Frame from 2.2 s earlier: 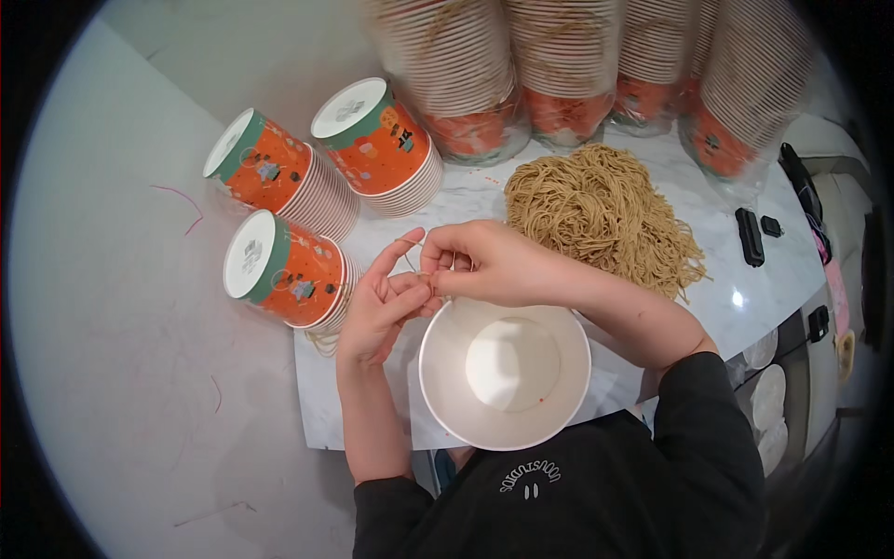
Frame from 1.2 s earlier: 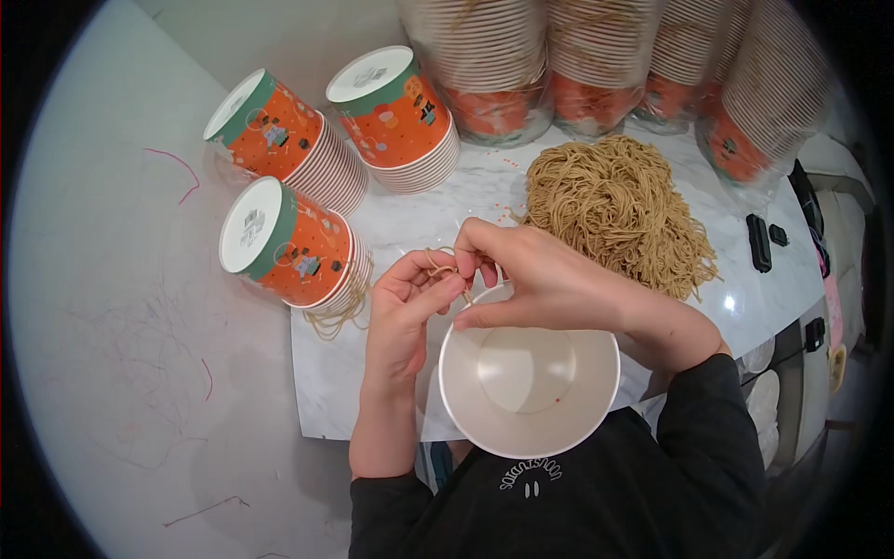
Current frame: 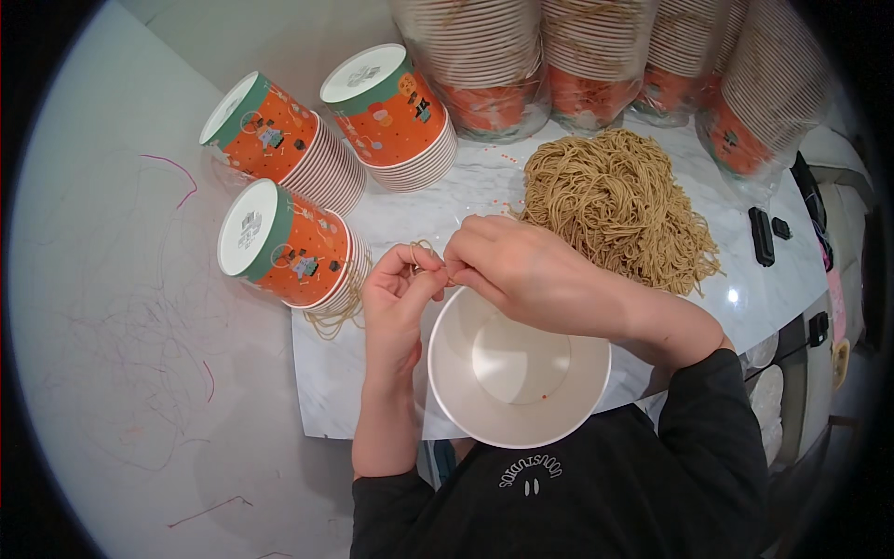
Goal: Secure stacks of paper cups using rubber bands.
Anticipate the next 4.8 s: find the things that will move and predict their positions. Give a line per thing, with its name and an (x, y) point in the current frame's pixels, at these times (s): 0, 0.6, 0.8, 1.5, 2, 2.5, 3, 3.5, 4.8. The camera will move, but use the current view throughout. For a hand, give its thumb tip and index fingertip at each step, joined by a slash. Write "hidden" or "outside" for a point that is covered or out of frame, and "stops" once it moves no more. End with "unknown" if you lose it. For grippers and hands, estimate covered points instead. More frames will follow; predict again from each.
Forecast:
left hand: (442, 269)/(433, 260) (446, 277)/(440, 260) (444, 267)/(440, 253) (445, 264)/(441, 252) (446, 260)/(437, 248) (453, 271)/(440, 255) (441, 266)/(440, 258) (447, 271)/(440, 259) (419, 260)/(420, 251)
right hand: (467, 280)/(469, 267) (475, 289)/(472, 276) (465, 278)/(467, 267) (465, 257)/(476, 248) (467, 259)/(468, 248) (464, 255)/(469, 257) (462, 262)/(470, 257) (461, 264)/(470, 257) (471, 283)/(475, 273)

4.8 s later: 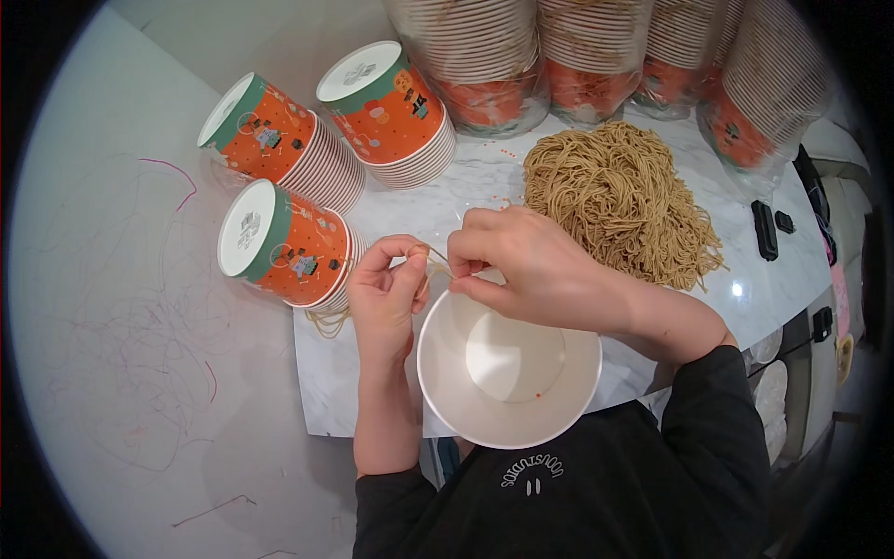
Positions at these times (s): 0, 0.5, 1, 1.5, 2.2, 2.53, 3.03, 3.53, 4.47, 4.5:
orange paper bucket with white interior: (508, 363) (511, 361) (515, 360) (532, 363) (516, 333) (590, 306) (513, 306) (510, 337) (469, 302) (469, 298)
piece of tan twine: (433, 257) (432, 269) (445, 272) (472, 244) (504, 187) (570, 188) (531, 245) (468, 327) hidden hidden
left hand: (417, 257)/(418, 249) (421, 263)/(424, 254) (457, 286)/(443, 248) (473, 286)/(468, 273) (433, 264)/(432, 254) (432, 244)/(412, 211) (486, 299)/(491, 288) (438, 325)/(442, 326) (441, 360)/(409, 317) (441, 361)/(408, 316)
right hand: (469, 281)/(473, 271) (453, 274)/(457, 247) (465, 240)/(473, 226) (504, 200)/(496, 216) (633, 106)/(589, 98) (614, 127)/(550, 120) (545, 163)/(537, 145) (499, 340)/(487, 306) (493, 379)/(478, 366) (494, 378)/(476, 366)

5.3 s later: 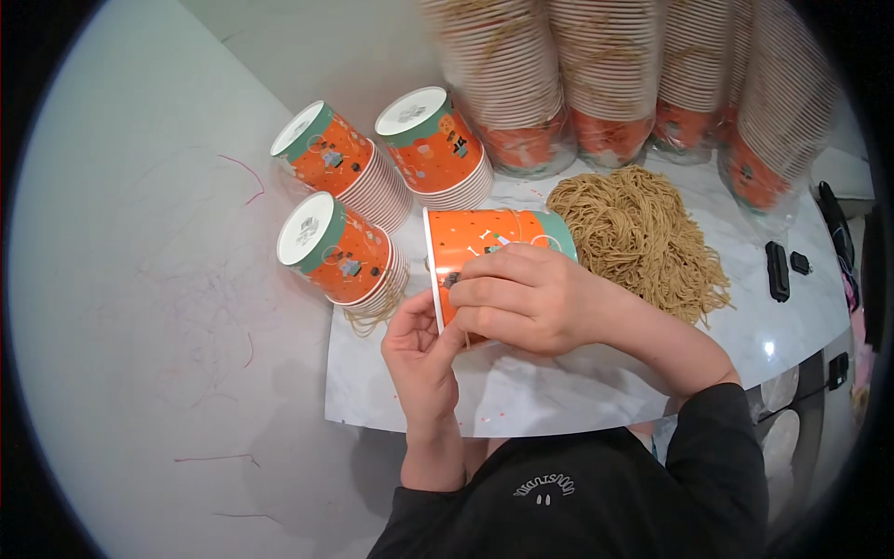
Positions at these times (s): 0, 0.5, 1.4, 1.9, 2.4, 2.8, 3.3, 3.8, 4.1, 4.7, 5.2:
orange paper bucket with white interior: (489, 263) (491, 272) (480, 273) (477, 272) (451, 272) (535, 336) (534, 376) (554, 362) (559, 359) (557, 335) (545, 330)
piece of tan twine: hidden (476, 292) (481, 285) (479, 284) (474, 289) (482, 292) (491, 297) (500, 298) (501, 294) (500, 252) (508, 341)
left hand: (463, 319)/(444, 289) (474, 314)/(457, 297) (463, 312)/(454, 272) (457, 309)/(456, 271) (459, 298)/(467, 283) (470, 296)/(468, 295) (481, 298)/(476, 291) (461, 262)/(454, 272) (496, 279)/(508, 258) (489, 258)/(492, 230) (473, 271)/(472, 262)
right hand: (481, 334)/(471, 315) (499, 288)/(489, 279) (497, 286)/(500, 269) (496, 287)/(500, 271) (507, 294)/(499, 276) (515, 272)/(512, 258) (501, 306)/(495, 281) (514, 299)/(502, 289) (526, 298)/(512, 286) (528, 270)/(520, 259) (515, 249)/(518, 240)

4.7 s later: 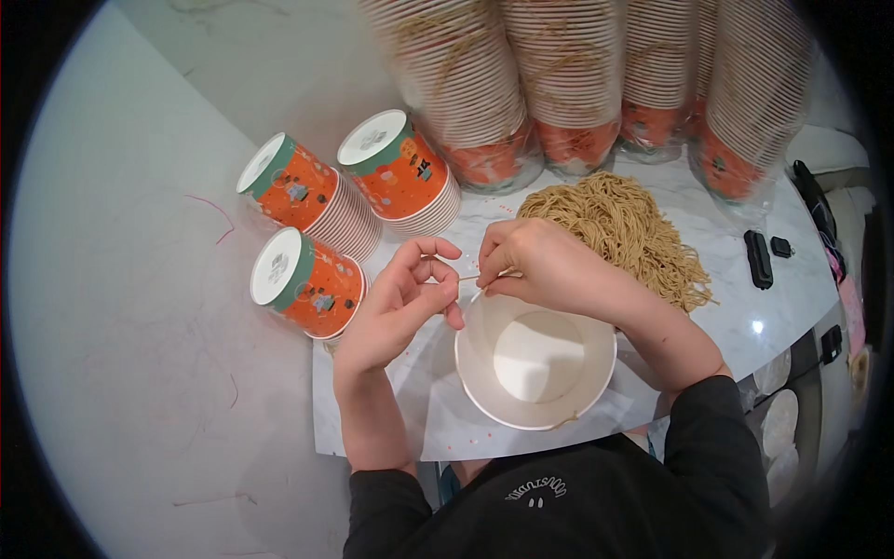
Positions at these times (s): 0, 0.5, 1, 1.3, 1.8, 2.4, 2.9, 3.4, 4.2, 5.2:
orange paper bucket with white interior: (535, 355) (522, 352) (522, 351) (520, 352) (524, 353) (513, 355) stops
piece of tan twine: (468, 278) (485, 367) (486, 355) (485, 351) (490, 348) (495, 342) (491, 341) (497, 330) (494, 340) (477, 354)
left hand: (457, 286)/(457, 257) (444, 299)/(442, 289) (461, 292)/(457, 277) (461, 286)/(455, 279) (454, 281)/(457, 281) (453, 270)/(460, 277) (456, 272)/(460, 276) (456, 271)/(456, 274) (460, 274)/(466, 275) (459, 261)/(462, 267)
right hand: (499, 293)/(490, 282) (484, 273)/(486, 263) (475, 265)/(475, 258) (476, 270)/(474, 256) (483, 288)/(481, 282) (466, 299)/(481, 285) (475, 283)/(486, 272) (475, 283)/(485, 275) (481, 266)/(484, 257) (481, 284)/(479, 275)

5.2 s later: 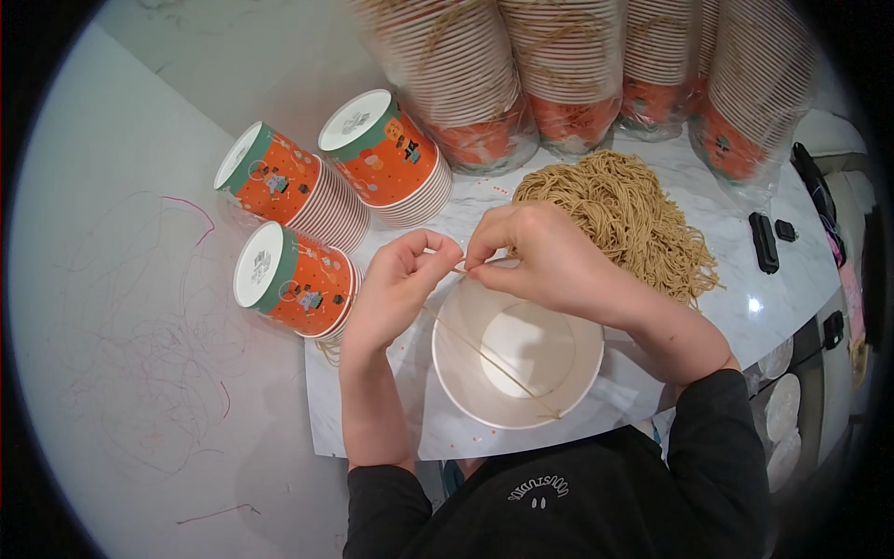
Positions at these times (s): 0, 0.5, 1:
left hand: (455, 250)/(458, 256) (462, 268)/(458, 272) (462, 255)/(450, 248)
right hand: (481, 275)/(478, 265) (485, 276)/(488, 263) (472, 245)/(476, 243)

